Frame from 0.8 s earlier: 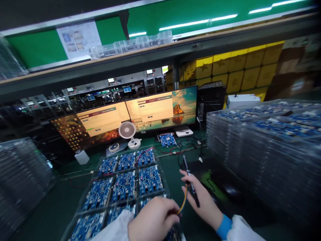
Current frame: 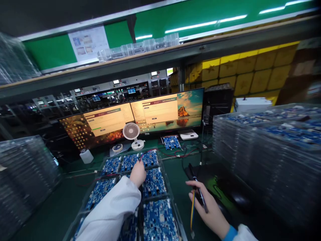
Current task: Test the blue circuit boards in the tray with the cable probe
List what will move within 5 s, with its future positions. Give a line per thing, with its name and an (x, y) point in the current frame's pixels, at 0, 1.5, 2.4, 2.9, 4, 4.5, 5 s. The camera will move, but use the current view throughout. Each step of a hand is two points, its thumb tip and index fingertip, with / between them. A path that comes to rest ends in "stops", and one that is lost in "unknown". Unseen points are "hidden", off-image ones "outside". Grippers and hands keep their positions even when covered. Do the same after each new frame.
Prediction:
black marker pen: (198, 189) (195, 191) (194, 190) (193, 192) (192, 195) stops
yellow cable probe: (193, 209) (183, 203) (170, 181) (167, 170) stops
red and black power cable: (145, 155) (166, 178) (155, 163) (150, 158) (150, 158) (142, 155) (137, 160)
left hand: (142, 171)/(143, 165) (177, 226)/(180, 218) (153, 184)/(158, 185) (154, 179)/(158, 176) (155, 181)/(158, 179) (138, 162)/(136, 150) (121, 162)/(124, 162)
right hand: (192, 193)/(189, 184) (190, 196)/(187, 187) (188, 197)/(186, 187) (187, 198)/(184, 190) stops

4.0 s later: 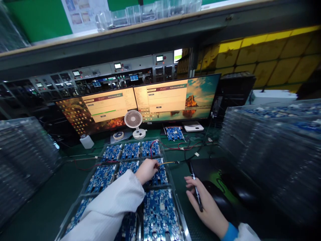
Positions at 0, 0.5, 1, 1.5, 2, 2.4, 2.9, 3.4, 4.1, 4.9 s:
red and black power cable: (152, 147) (144, 144) (138, 149) (150, 125) (155, 141) (161, 142) (161, 144) stops
left hand: (156, 170)/(159, 169) (140, 151)/(138, 139) (122, 150)/(125, 150) (146, 135)/(146, 134) (154, 156)/(156, 155) (160, 156)/(162, 154) stops

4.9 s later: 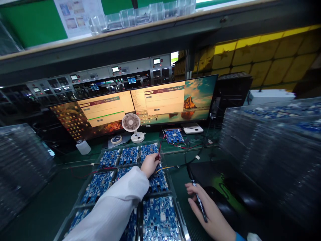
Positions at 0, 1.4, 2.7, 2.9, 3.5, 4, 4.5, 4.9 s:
black marker pen: (198, 195) (172, 192) (137, 170) (136, 170) (141, 172) (143, 180) (184, 182) (179, 186)
left hand: (159, 162)/(161, 160) (146, 211)/(146, 205) (134, 204)/(135, 194) (134, 204)/(135, 194) (124, 188)/(129, 191) (129, 193)/(134, 189) (118, 184)/(120, 175) (119, 170)/(120, 166)

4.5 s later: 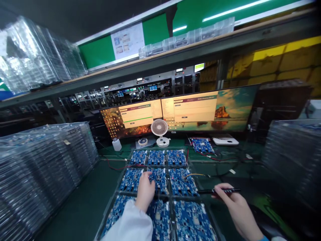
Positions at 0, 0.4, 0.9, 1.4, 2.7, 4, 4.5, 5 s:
black marker pen: (221, 191) (215, 195) stops
red and black power cable: (122, 170) (124, 168) (128, 163) (130, 165) (115, 189) (95, 193) (97, 188) (97, 188)
left hand: (150, 180)/(151, 173) (148, 169)/(149, 166) (151, 172)/(152, 172) (155, 174)/(154, 172) (122, 214)/(123, 215) (113, 196)/(114, 194) (116, 194)/(119, 191) (116, 197)/(118, 192)
right hand: (216, 188)/(216, 190) (210, 191)/(210, 194) (208, 192)/(208, 196) (208, 193)/(208, 196) stops

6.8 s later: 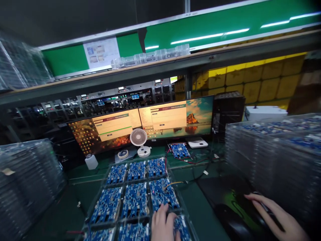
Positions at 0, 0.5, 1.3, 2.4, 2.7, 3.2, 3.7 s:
red and black power cable: (166, 166) (166, 166) (166, 166) (166, 166) (166, 166) (165, 162) (162, 160)

